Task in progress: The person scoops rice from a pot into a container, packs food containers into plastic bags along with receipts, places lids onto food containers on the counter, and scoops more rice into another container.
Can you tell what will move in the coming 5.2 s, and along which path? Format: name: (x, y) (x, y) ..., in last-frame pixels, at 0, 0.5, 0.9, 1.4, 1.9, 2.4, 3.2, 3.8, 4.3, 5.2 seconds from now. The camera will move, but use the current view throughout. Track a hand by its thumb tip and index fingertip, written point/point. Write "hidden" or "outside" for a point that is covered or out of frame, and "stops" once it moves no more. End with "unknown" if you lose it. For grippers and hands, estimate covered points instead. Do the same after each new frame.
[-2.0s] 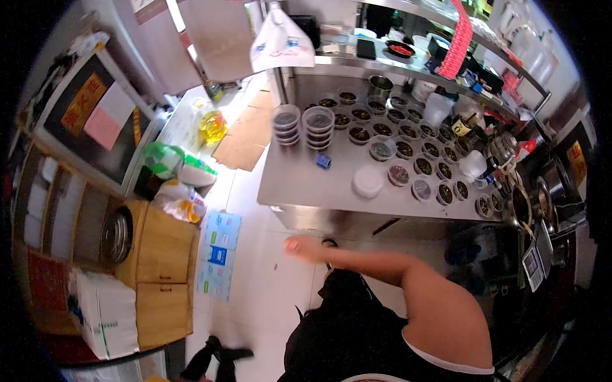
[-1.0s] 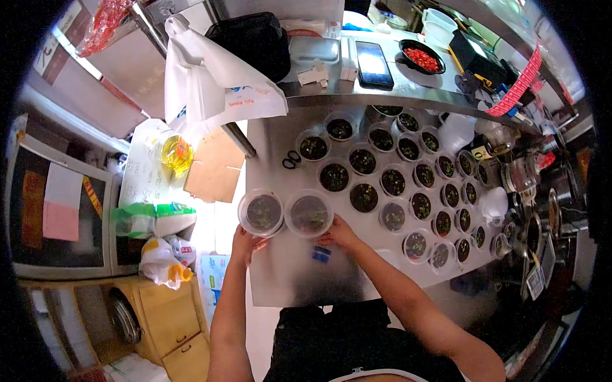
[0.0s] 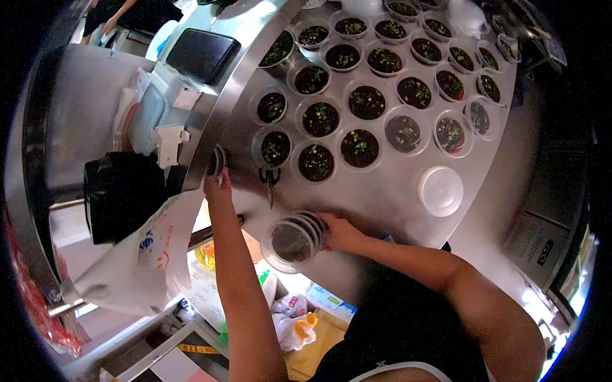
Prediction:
stack of lidded sauce cups: (295, 240) (299, 239) (255, 205) (231, 192) stops
black scissors: (270, 181) (266, 203) (298, 248) (295, 238) (300, 241) stops
stack of plastic lids: (441, 191) (441, 191) (441, 191) (441, 191) (430, 190) (434, 203) (349, 238) (332, 230) (321, 237) (325, 237)
plastic cup of dark sauce: (360, 148) (360, 148) (360, 148) (360, 148) (360, 148) (360, 148) (358, 156) (369, 186) stops
plastic cup of dark sauce: (317, 162) (317, 162) (317, 162) (317, 162) (317, 162) (317, 162) (317, 162) (317, 162) (317, 162) (313, 194)
left hand: (206, 172)/(212, 167) (272, 213)/(265, 205) (306, 255)/(295, 249) (308, 250)/(297, 245) (403, 217)/(392, 206) (428, 212)/(412, 203) (316, 232)/(323, 227) (302, 229)/(311, 220) (280, 246)/(301, 222) (299, 232)/(300, 216)
right hand: (320, 237)/(316, 216) (327, 232)/(323, 212) (276, 211)/(284, 191) (302, 244)/(290, 222) (430, 219)/(433, 174) (444, 232)/(441, 185) (372, 183)/(339, 146) (342, 253)/(310, 220) (331, 255)/(301, 225) (325, 211)/(296, 182)

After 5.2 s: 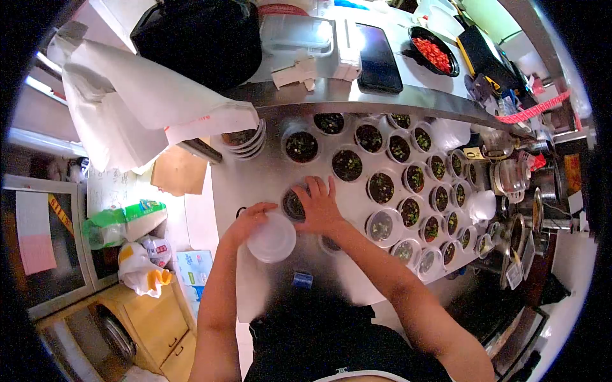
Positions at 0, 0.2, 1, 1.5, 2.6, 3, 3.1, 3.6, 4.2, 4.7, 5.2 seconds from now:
stack of plastic lids: (271, 237) (264, 226) (263, 216) (234, 197) (239, 188) stops
plastic cup of dark sauce: (331, 242) (331, 242) (331, 242) (331, 242) (331, 242) (331, 242) (331, 242) (331, 242) (341, 238) (329, 253) (328, 257)
plastic cup of dark sauce: (297, 203) (297, 200) (299, 197) (299, 197) (299, 210) (284, 238) (281, 243) (277, 256) (284, 228) stops
left hand: (263, 218)/(272, 207) (252, 211)/(259, 200) (232, 192)/(251, 189) (216, 190)/(217, 178) (275, 206)/(274, 199) (266, 242)/(265, 230) (265, 249)/(264, 235) (265, 249)/(265, 248) (274, 250)/(273, 249) (313, 248)/(312, 243) (308, 258)/(304, 253)
right hand: (295, 222)/(298, 185) (286, 232)/(287, 191) (269, 241)/(266, 191) (292, 173)/(303, 132) (310, 220)/(306, 196) (277, 250)/(282, 215) (276, 258)/(276, 224) (277, 274)/(271, 242) (327, 256)/(335, 224) (324, 266)/(332, 237) (324, 272)/(335, 237)

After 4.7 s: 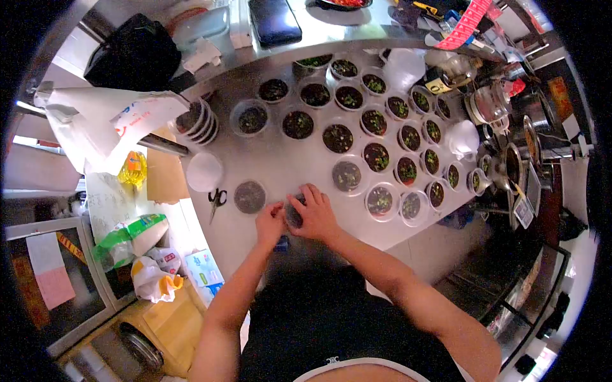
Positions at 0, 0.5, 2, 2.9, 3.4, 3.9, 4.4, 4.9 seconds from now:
plastic cup of dark sauce: (297, 212) (294, 216) (245, 195) hidden hidden hidden hidden hidden
lidded plastic sauce cup: (347, 176) (347, 176) (319, 208) (242, 192) stops
lidded plastic sauce cup: (381, 200) (381, 200) (381, 200) (335, 221) (331, 224) (302, 190) stops
lidded plastic sauce cup: (412, 206) (412, 206) (412, 206) (412, 206) (412, 206) (413, 205) (377, 228) (364, 227)
left hand: (282, 211)/(281, 207) (276, 221)/(272, 217) (301, 204)/(297, 204) (314, 218)/(312, 208) (319, 220)/(316, 219) (319, 214)/(315, 219) (364, 220)/(365, 213) (357, 219)/(356, 215)
right hand: (292, 225)/(291, 194) (286, 228)/(289, 191) (315, 220)/(327, 188) (331, 241)/(334, 210) (329, 235)/(336, 204) (403, 223)/(416, 206) (371, 247)/(384, 219) (363, 244)/(375, 212)

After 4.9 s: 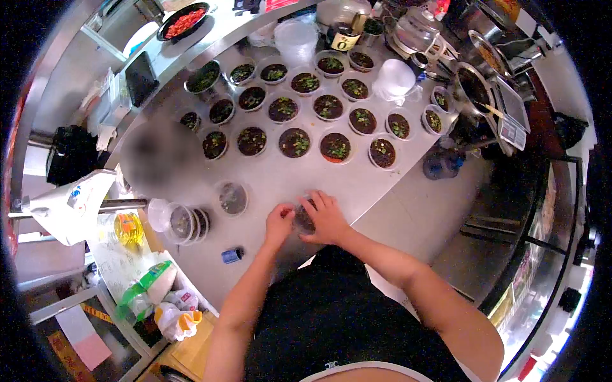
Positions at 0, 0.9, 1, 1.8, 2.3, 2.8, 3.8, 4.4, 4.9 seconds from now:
plastic cup of dark sauce: (177, 157) (177, 157) (177, 157) (177, 157) (175, 157) (178, 181) stops
lidded plastic sauce cup: (306, 217) (285, 221) (274, 222) (182, 222) stops
left hand: (293, 211)/(293, 207) (268, 230)/(267, 230) (256, 233)/(255, 233) (184, 251)/(187, 248) (170, 175)/(166, 166) (167, 188)/(166, 182) (166, 183)/(167, 180) (173, 186)/(175, 183) (177, 184)/(181, 181)
right hand: (303, 235)/(302, 199) (289, 210)/(292, 202) (280, 201)/(281, 203) (231, 187)/(241, 176) (181, 149)/(184, 146) (183, 172)/(185, 167) (187, 171)/(184, 161) (176, 197)/(164, 176) (169, 190)/(162, 167)

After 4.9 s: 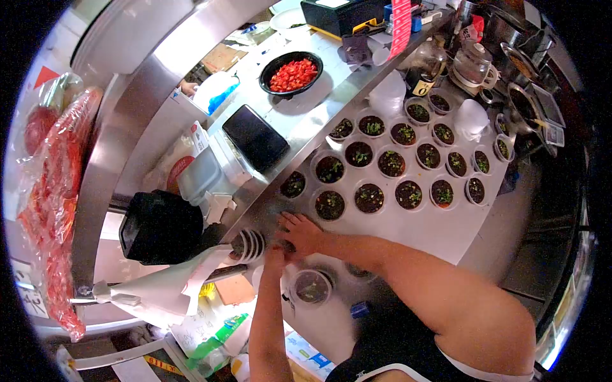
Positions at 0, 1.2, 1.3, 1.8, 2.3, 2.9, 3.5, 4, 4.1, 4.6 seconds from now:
plastic cup of dark sauce: (286, 244) (345, 237) (328, 219) hidden hidden hidden hidden hidden hidden hidden
lidded plastic sauce cup: (360, 270) (360, 270) (360, 270) (360, 270) (360, 270) (360, 270) (360, 270) (360, 270) (360, 270) (368, 245)
lidded plastic sauce cup: (311, 286) (311, 286) (311, 286) (311, 286) (311, 286) (293, 287) (274, 288) (233, 247) (228, 244) (228, 244)
left hand: (282, 246)/(285, 243) (335, 307)/(332, 301) (320, 315)/(317, 311) (241, 270)/(226, 261) (200, 228)/(191, 224) (228, 264)/(217, 258) (268, 306)/(272, 302) (218, 261)/(225, 265) (215, 259)/(225, 264) (307, 305)/(293, 303)
right hand: (288, 257)/(276, 234) (350, 230)/(342, 222) (332, 214)/(327, 207) (230, 198)/(232, 194) (216, 194)/(218, 191) (262, 217)/(263, 213) (339, 284)/(327, 264) (392, 255)/(390, 236) (383, 257)/(387, 235) (370, 252)/(380, 237)

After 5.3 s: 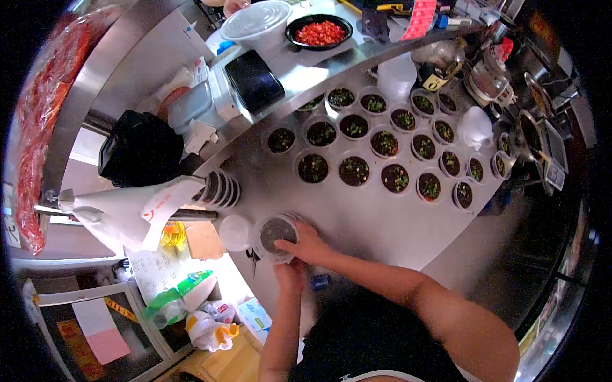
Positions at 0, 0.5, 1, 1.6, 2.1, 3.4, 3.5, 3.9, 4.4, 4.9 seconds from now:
blue tape roll: (320, 282) (320, 282) (320, 282) hidden hidden (421, 277) (421, 279) (404, 266) (346, 224) (401, 253)
large lidded plastic food bowl: (256, 24) (256, 24) (247, 35) (341, 126) (384, 266) (427, 288) (427, 288) (427, 288) (427, 288) (388, 292)
lidded plastic sauce cup: (277, 236) (245, 176) stops
left hand: (277, 247)/(280, 237) (251, 197)/(255, 195) (290, 263)/(294, 255) (339, 278)/(338, 264) (336, 290)/(336, 276) (435, 304)/(438, 302) (433, 303)/(439, 302) (392, 290)/(393, 297) (353, 274)/(357, 277) (328, 269)/(330, 275)
right hand: (277, 242)/(285, 219) (286, 90)/(290, 91) (249, 16)/(248, 18) (404, 149)/(398, 141) (410, 270)/(409, 270) (444, 300)/(425, 281) (442, 302)/(425, 281) (432, 288)/(416, 258) (359, 234)/(348, 215) (401, 257)/(397, 236)

